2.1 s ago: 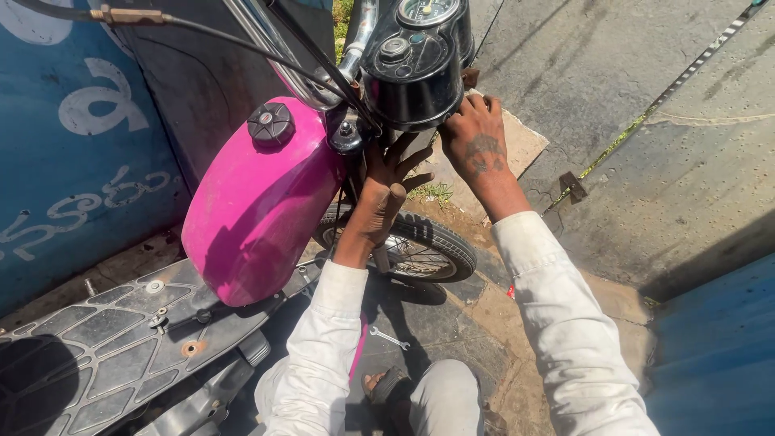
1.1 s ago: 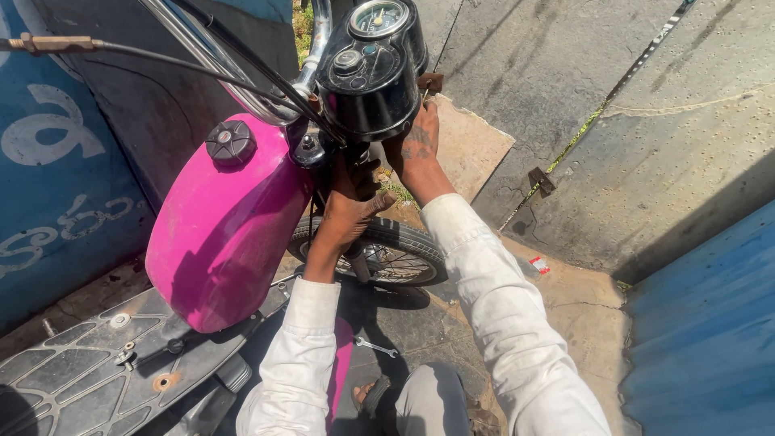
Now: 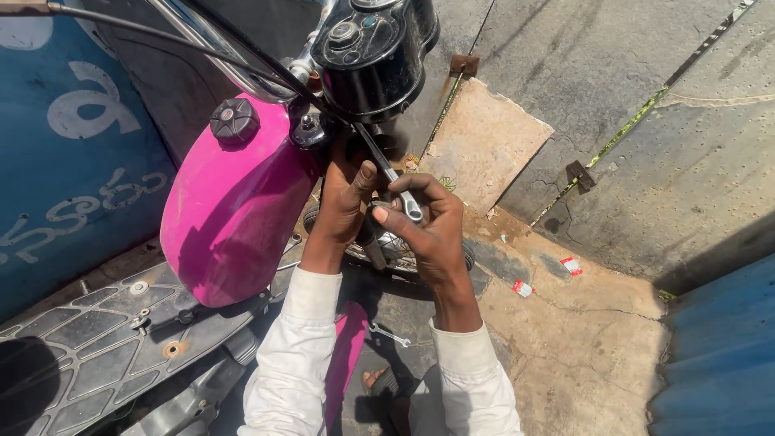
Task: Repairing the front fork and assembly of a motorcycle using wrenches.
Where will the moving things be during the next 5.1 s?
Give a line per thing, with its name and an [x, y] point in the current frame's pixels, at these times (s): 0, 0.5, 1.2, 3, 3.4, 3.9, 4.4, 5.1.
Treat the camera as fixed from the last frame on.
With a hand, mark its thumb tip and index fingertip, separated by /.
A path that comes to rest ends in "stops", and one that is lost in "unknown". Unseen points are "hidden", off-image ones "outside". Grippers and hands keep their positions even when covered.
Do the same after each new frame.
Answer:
long silver ring wrench: [387, 171] [461, 140] [428, 128] hidden [449, 100] [393, 199] [392, 191] [447, 137]
left hand: [360, 171]/[368, 128] [358, 119]/[295, 77] [349, 140]/[315, 138] [379, 159]/[342, 149] [373, 161]/[343, 148] [363, 170]/[335, 140] [354, 171]/[333, 139] [351, 173]/[333, 144]
right hand: [381, 206]/[388, 191] [526, 147]/[478, 139] [461, 116]/[437, 121] [458, 102]/[429, 103] [449, 97]/[435, 107] [368, 181]/[376, 176] [365, 142]/[354, 137] [412, 107]/[391, 112]

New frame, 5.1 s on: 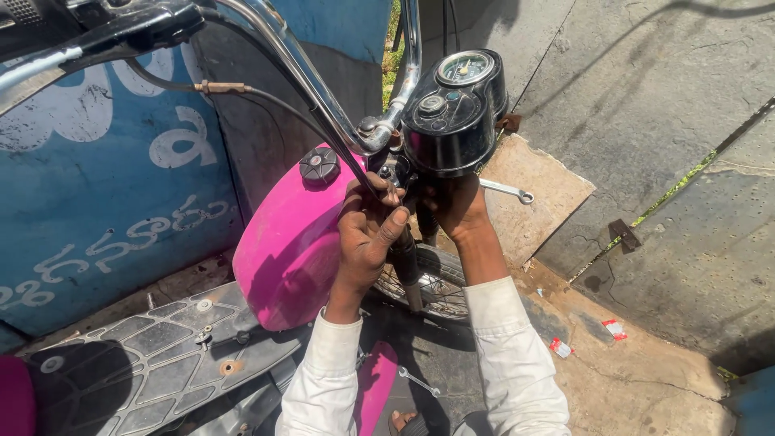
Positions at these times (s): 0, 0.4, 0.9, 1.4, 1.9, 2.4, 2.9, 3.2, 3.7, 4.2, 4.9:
long silver ring wrench: [487, 184] [491, 160] [500, 147] [501, 149] [499, 133] [442, 229] [481, 173] [497, 156] [440, 234] [490, 174] [487, 168]
right hand: [455, 155]/[435, 158] [457, 141]/[436, 152] [458, 139]/[437, 150] [449, 134]/[431, 148] [447, 134]/[428, 143] [402, 197]/[407, 187] [447, 154]/[429, 160] [452, 144]/[433, 150] [412, 190]/[400, 188] [456, 153]/[439, 159] [448, 152]/[426, 163]

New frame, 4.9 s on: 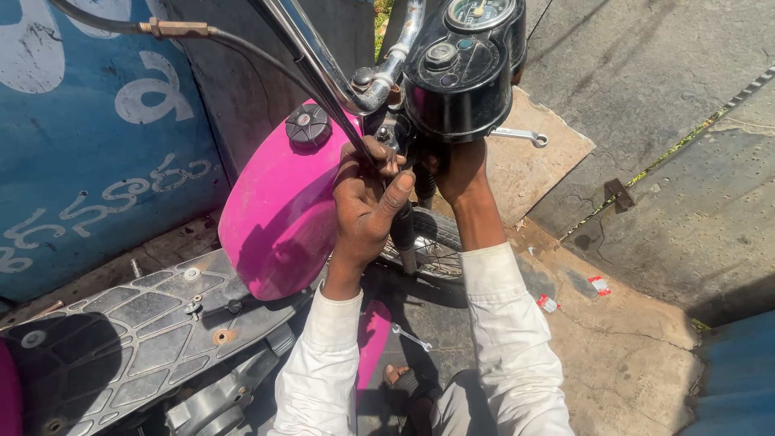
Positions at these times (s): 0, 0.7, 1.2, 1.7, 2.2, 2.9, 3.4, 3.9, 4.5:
long silver ring wrench: [500, 132] [487, 179] [516, 123] [448, 201] [490, 155] [518, 105] [496, 151] [489, 171] [430, 209]
right hand: [457, 112]/[432, 125] [458, 136]/[437, 132] [473, 99]/[447, 111] [415, 156]/[401, 154] [456, 126]/[438, 133] [465, 97]/[454, 122] [456, 123]/[435, 139] [448, 130]/[431, 140] [412, 164]/[398, 164]

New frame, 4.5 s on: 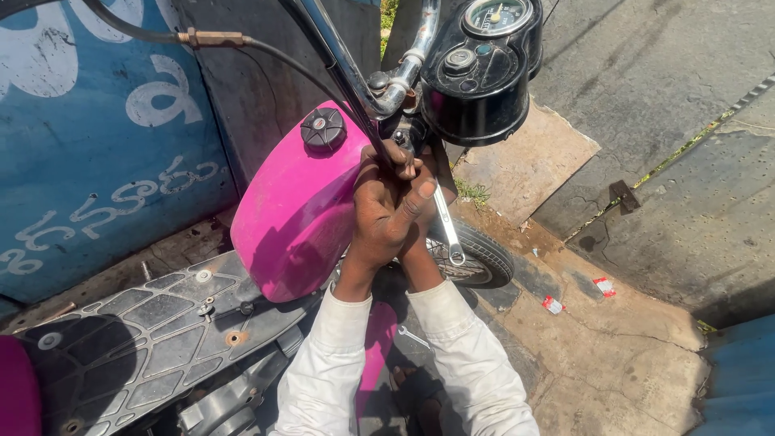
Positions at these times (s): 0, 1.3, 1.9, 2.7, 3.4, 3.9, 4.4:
long silver ring wrench: [441, 210] [518, 131] [530, 106] [462, 210] [512, 147] [509, 143] [505, 138]
left hand: [430, 192]/[405, 161] [424, 190]/[406, 161] [423, 189]/[405, 160] [434, 183]/[410, 153] [453, 179]/[422, 166] [445, 174]/[414, 164] [450, 181]/[412, 159]
right hand: [423, 165]/[409, 165] [469, 110]/[455, 128] [467, 102]/[452, 116] [449, 154]/[433, 151] [452, 117]/[429, 137] [500, 126]/[465, 149] [565, 124]/[541, 131]

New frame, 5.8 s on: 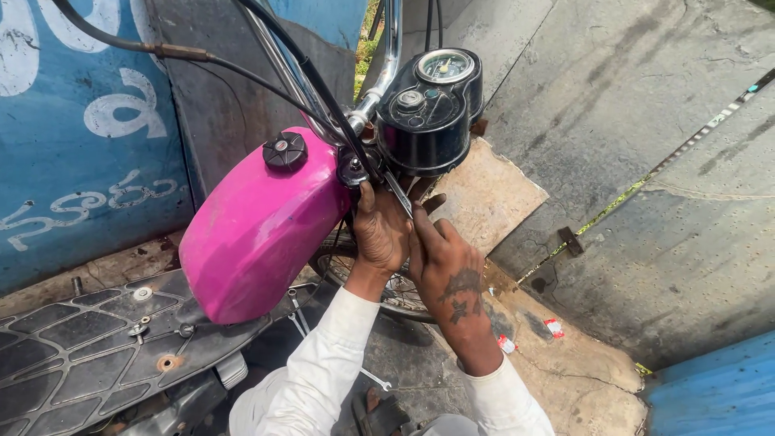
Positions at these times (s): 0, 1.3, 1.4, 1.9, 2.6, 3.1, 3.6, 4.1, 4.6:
long silver ring wrench: [401, 196] [425, 215] [423, 216] [434, 220] [455, 181] [465, 140] [470, 149] [453, 137] [455, 131]
left hand: [362, 182]/[406, 155] [386, 192]/[394, 163] [379, 190]/[387, 162] [374, 185]/[385, 181] [398, 179]/[400, 188] [395, 181]/[397, 182] [410, 182]/[391, 132] [390, 160]/[379, 129] [381, 156]/[371, 120]
right hand: [415, 230]/[418, 205] [407, 231]/[408, 199] [405, 209]/[402, 185] [426, 182]/[416, 169] [458, 161]/[432, 167] [442, 128]/[431, 140] [445, 134]/[431, 136] [434, 131]/[418, 128] [429, 130]/[415, 128]

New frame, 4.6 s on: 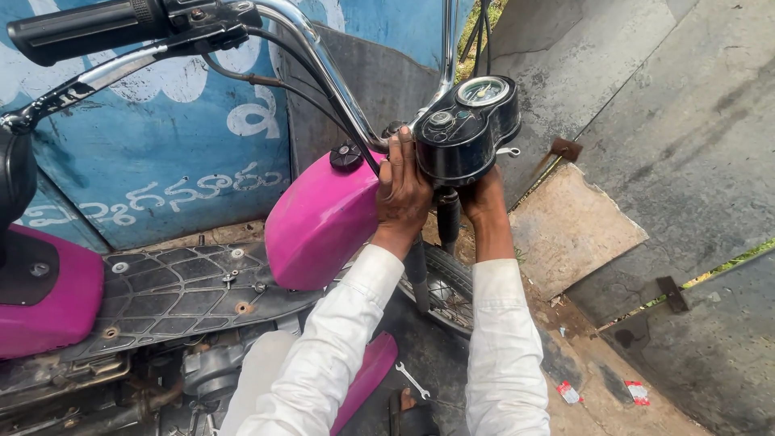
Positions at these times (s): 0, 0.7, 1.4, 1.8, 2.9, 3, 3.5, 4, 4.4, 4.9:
long silver ring wrench: [501, 151] [499, 177] [497, 176] [493, 194] [433, 190] [433, 190] [461, 193] [447, 198] [437, 202] [468, 195]
left hand: [419, 164]/[413, 134] [419, 162]/[415, 136] [413, 160]/[400, 140] [419, 173]/[413, 152] [430, 217]/[441, 194] [433, 221]/[443, 197] [439, 225]/[447, 192] [450, 233]/[453, 201] [452, 226]/[450, 203] [453, 225]/[445, 188]
right hand: [476, 149]/[466, 145] [535, 161]/[523, 163] [485, 179]/[498, 177] [471, 190]/[484, 183] [445, 221]/[447, 194] [443, 225]/[445, 194] [467, 207]/[464, 191] [491, 189]/[499, 187] [448, 232]/[458, 230] [472, 203]/[476, 193]

